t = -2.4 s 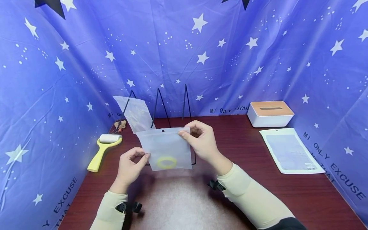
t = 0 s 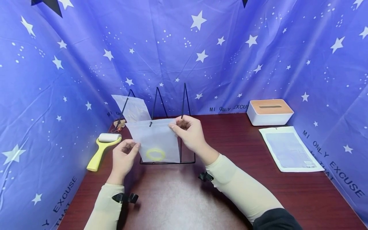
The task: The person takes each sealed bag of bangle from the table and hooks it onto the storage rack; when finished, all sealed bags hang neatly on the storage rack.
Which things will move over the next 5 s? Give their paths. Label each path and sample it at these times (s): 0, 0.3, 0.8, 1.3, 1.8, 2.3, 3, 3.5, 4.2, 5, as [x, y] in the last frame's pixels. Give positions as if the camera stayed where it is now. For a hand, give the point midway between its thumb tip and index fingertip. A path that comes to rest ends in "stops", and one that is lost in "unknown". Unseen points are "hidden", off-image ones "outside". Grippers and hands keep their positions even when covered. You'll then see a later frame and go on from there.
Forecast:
sealed bag with yellow bangle: [155, 141] [157, 136] [157, 130] [158, 123] [158, 119] [158, 119] [163, 119] stops
left hand: [140, 145] [141, 140] [141, 133] [141, 128] [142, 124] [142, 122] [142, 124] [143, 134] [143, 152] [143, 155]
right hand: [174, 126] [175, 121] [174, 115] [175, 108] [174, 103] [174, 103] [177, 107] [187, 110] [216, 112] [248, 108]

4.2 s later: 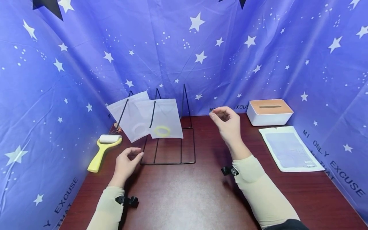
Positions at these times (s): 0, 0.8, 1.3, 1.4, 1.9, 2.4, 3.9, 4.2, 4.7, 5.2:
sealed bag with pale clear bangle: [290, 148] [290, 148] [290, 148] [290, 148] [290, 148] [288, 149] [274, 154] stops
right hand: [215, 112] [247, 108] [268, 112] [272, 114] [275, 128] [274, 136] [272, 135] [283, 132] [285, 131] [288, 130]

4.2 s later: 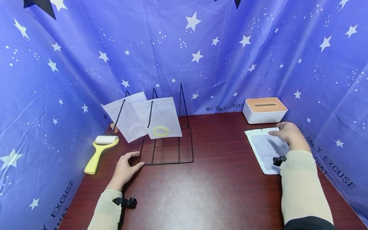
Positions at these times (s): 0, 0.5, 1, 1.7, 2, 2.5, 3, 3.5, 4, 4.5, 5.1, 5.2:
sealed bag with pale clear bangle: [274, 150] [273, 150] [273, 149] [271, 150] [268, 150] [264, 147] [261, 142] [256, 138] [255, 130] [258, 128] [255, 124] [253, 124]
right hand: [278, 129] [279, 129] [283, 128] [282, 127] [281, 125] [282, 124] [282, 121] [285, 119] [287, 117] [288, 114] [289, 111] [289, 111]

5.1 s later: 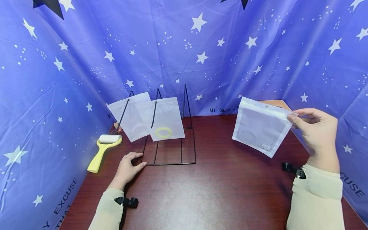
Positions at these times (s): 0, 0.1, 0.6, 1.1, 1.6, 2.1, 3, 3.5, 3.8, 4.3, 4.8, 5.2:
sealed bag with pale clear bangle: [262, 127] [260, 127] [254, 129] [245, 127] [238, 128] [226, 131] [209, 137] [199, 136] [194, 136] [188, 139] [184, 139] [182, 139]
left hand: [146, 160] [146, 160] [146, 159] [146, 160] [146, 160] [146, 159] [151, 150] [168, 152] [174, 152] [171, 155] [169, 154] [168, 155]
right hand: [296, 115] [295, 115] [291, 114] [283, 112] [275, 110] [263, 110] [243, 115] [231, 116] [223, 117] [215, 120] [210, 121] [209, 121]

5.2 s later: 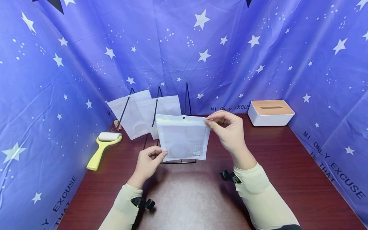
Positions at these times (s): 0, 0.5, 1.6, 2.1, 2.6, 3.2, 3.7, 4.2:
sealed bag with pale clear bangle: [183, 138] [184, 137] [184, 129] [184, 123] [185, 119] stops
left hand: [168, 154] [169, 153] [167, 142] [168, 137] [169, 133] stops
right hand: [210, 121] [210, 119] [208, 110] [207, 104] [207, 99] stops

